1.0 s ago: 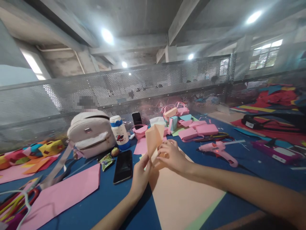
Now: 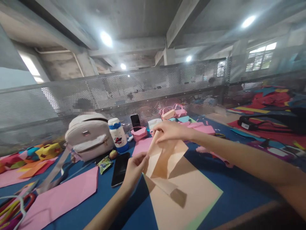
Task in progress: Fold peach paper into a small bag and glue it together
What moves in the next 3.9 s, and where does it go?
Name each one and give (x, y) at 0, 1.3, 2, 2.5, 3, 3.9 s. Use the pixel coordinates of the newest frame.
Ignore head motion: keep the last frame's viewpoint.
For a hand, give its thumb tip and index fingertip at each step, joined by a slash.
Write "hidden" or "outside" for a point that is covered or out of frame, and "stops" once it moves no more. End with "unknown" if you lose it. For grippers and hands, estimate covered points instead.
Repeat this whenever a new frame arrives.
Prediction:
folded peach paper: (164, 161) (165, 165) (160, 157) (159, 150) stops
left hand: (153, 156)/(154, 155) (162, 160)/(155, 163) (159, 153)/(156, 152) (157, 150)/(156, 148) (155, 149)/(155, 148) (154, 152)/(154, 151)
right hand: (157, 142)/(155, 137) (160, 149)/(160, 147) (162, 126)/(158, 133) (161, 156)/(157, 146) unknown

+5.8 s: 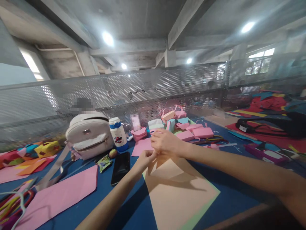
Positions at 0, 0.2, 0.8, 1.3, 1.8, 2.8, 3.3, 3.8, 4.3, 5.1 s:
folded peach paper: (165, 166) (168, 163) (160, 165) (158, 166) (158, 167) (154, 142) (142, 143) (145, 141) (146, 138) (146, 147)
right hand: (155, 148)/(155, 147) (160, 145)/(161, 144) (158, 153)/(158, 156) (154, 163)/(157, 161) (156, 161)/(155, 162) (159, 135)/(156, 136) (157, 140)/(153, 137) (155, 150)/(154, 146) (159, 148)/(158, 139) (160, 157)/(159, 163)

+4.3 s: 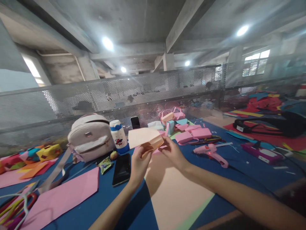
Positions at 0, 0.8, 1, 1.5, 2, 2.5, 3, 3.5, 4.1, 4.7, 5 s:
folded peach paper: (146, 139) (146, 148) (147, 144) (150, 143) (154, 146) (157, 140) (159, 143) (162, 145) (161, 142) (162, 149) (162, 148)
left hand: (153, 151)/(152, 148) (158, 158)/(159, 155) (155, 155)/(157, 156) (149, 155)/(155, 156) (154, 158)/(158, 164) (158, 159)/(157, 144) (157, 160)/(157, 145) (157, 160)/(159, 146) (157, 159)/(157, 144) stops
right hand: (158, 149)/(158, 140) (160, 157)/(159, 163) (159, 154)/(157, 150) (161, 154)/(151, 148) (158, 159)/(157, 159) (158, 155)/(158, 158) (155, 159)/(153, 156) (156, 160)/(151, 153) (158, 159)/(152, 150) (158, 159)/(150, 154) (159, 162)/(152, 160)

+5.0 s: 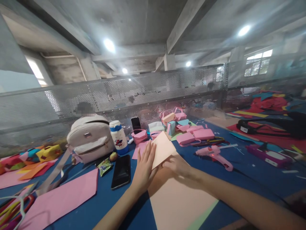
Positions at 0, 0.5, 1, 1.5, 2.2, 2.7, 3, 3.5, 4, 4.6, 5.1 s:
folded peach paper: (163, 149) (162, 149) (163, 146) (161, 146) (162, 147) (160, 151) (159, 151) (159, 148) (160, 146) (161, 144) (161, 143)
left hand: (156, 162)/(156, 145) (161, 166)/(157, 146) (157, 163)/(161, 148) (154, 160)/(158, 146) unknown
right hand: (159, 164)/(152, 163) (156, 161)/(155, 158) (157, 158)/(156, 158) (156, 159)/(154, 161) (159, 155)/(157, 155) (161, 152)/(159, 149) (159, 155)/(159, 156) (158, 162)/(159, 149) (159, 165)/(159, 152) (159, 160)/(159, 147) (161, 150)/(160, 144)

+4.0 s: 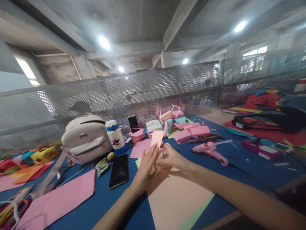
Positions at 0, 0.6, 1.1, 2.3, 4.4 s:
folded peach paper: (157, 144) (157, 143) (157, 142) (157, 149) (154, 156)
left hand: (160, 167)/(160, 148) (159, 166)/(158, 148) (154, 161)/(159, 149) (158, 164)/(156, 151) (152, 155)/(147, 146)
right hand: (156, 164)/(156, 150) (156, 158)/(155, 146) (158, 148)/(157, 142) (157, 151)/(158, 149) (160, 148)/(159, 152)

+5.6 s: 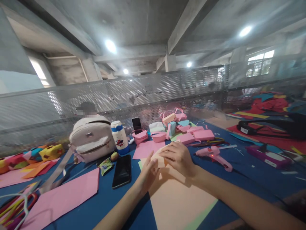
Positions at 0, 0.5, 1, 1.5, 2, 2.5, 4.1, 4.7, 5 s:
folded peach paper: (160, 159) (159, 158) (158, 157) (155, 148) (158, 147) (163, 146) (162, 156) (161, 158) (161, 150)
left hand: (156, 157)/(155, 147) (159, 161)/(158, 151) (157, 159)/(155, 151) (155, 159)/(148, 147) (157, 160)/(150, 147) (158, 159)/(142, 143) (162, 165)/(155, 168) (159, 169)/(156, 165) (153, 158)/(152, 158)
right hand: (162, 155)/(158, 156) (161, 157)/(159, 158) (160, 156)/(158, 157) (169, 150)/(164, 145) (160, 154)/(159, 156) (160, 156)/(162, 160) (173, 171)/(163, 161) (171, 169)/(167, 165) (168, 163)/(170, 164)

